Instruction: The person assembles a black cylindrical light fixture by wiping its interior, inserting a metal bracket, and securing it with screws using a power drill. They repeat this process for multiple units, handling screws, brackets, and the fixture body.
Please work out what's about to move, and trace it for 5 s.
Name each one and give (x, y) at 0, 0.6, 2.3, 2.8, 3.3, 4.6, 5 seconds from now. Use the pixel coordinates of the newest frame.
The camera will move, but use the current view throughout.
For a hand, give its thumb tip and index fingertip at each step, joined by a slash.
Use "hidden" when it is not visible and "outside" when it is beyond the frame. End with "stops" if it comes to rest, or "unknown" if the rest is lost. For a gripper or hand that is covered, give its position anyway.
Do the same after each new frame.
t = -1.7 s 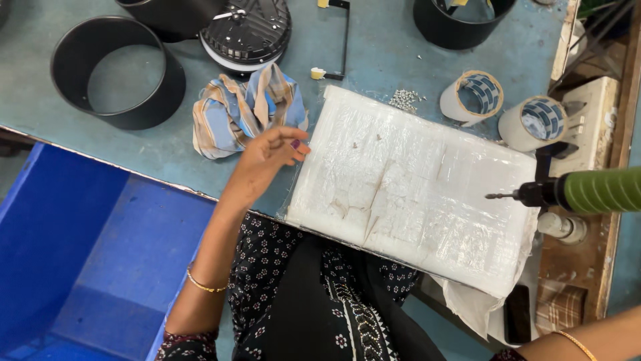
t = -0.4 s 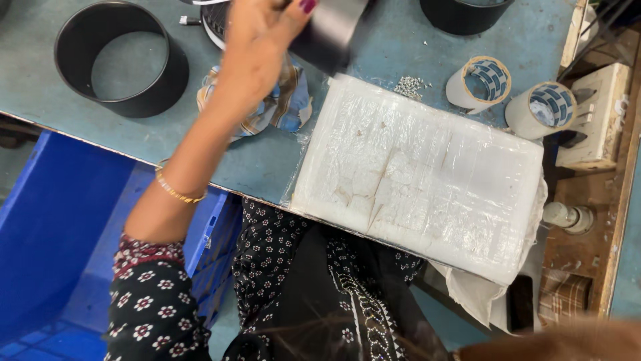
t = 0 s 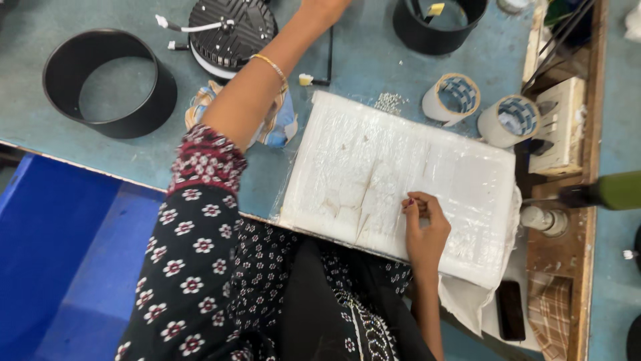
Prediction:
black cylindrical housing ring: (109, 83) (109, 83) (406, 213) (394, 204) (388, 205) (387, 209) (396, 209)
black cylindrical housing ring: (324, 21) outside hidden hidden hidden hidden hidden
round black ribbed light module with wire: (232, 33) (232, 33) (232, 33) (232, 33) (348, 98) (397, 196) (394, 200)
right hand: (411, 203)/(411, 195) (416, 201)/(414, 194) (451, 210)/(443, 196) (452, 205)/(442, 197) (449, 205)/(434, 196) (413, 200)/(411, 187) (378, 202)/(387, 195)

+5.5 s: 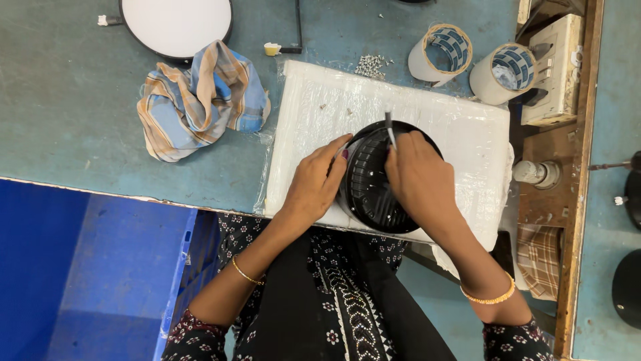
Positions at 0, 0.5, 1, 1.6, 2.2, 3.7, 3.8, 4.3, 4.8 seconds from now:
black cylindrical housing ring: (391, 176) (394, 179) (395, 184) (400, 187) (396, 183) (403, 187) stops
round black ribbed light module with wire: (381, 180) (384, 183) (382, 186) (391, 188) (391, 183) (364, 210) stops
blue and beige striped cloth: (202, 101) (202, 101) (202, 101) (202, 101) (206, 104) (376, 173) (376, 174) (373, 175) (379, 177)
left hand: (345, 156)/(350, 136) (350, 157)/(354, 138) (351, 159)/(353, 146) (359, 160)/(357, 148) (203, 118)/(178, 97) (360, 156)/(373, 135) (360, 155)/(372, 134) (360, 159)/(371, 133) (362, 161)/(372, 134)
right hand: (391, 151)/(401, 153) (380, 161)/(390, 159) (398, 156)/(410, 163) (411, 155)/(416, 176) (440, 177)/(443, 185) (388, 198)/(379, 151) (390, 200)/(378, 154) (383, 202)/(373, 162) (394, 201)/(387, 155)

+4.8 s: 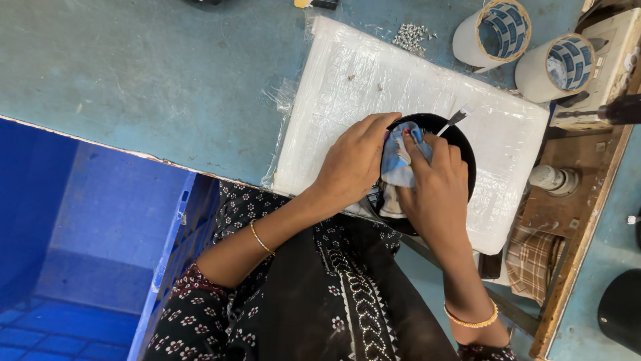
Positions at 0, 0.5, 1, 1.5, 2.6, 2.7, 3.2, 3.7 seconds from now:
round black ribbed light module with wire: (376, 195) (377, 195) (415, 152) (416, 157) (412, 147) (399, 169) (409, 175) (404, 174)
blue and beige striped cloth: (400, 162) (400, 165) (402, 204) (393, 204) (393, 200) (414, 176) (459, 165) (430, 167)
left hand: (381, 141)/(396, 113) (379, 140)/(396, 112) (382, 137)/(396, 112) (387, 141)/(394, 114) (388, 153)/(395, 117) stops
right hand: (405, 186)/(407, 138) (405, 190)/(402, 139) (407, 203)/(399, 173) (414, 228)/(394, 201) (391, 194)/(392, 183) (414, 169)/(421, 154) (472, 158)/(479, 141) (447, 173)/(442, 155)

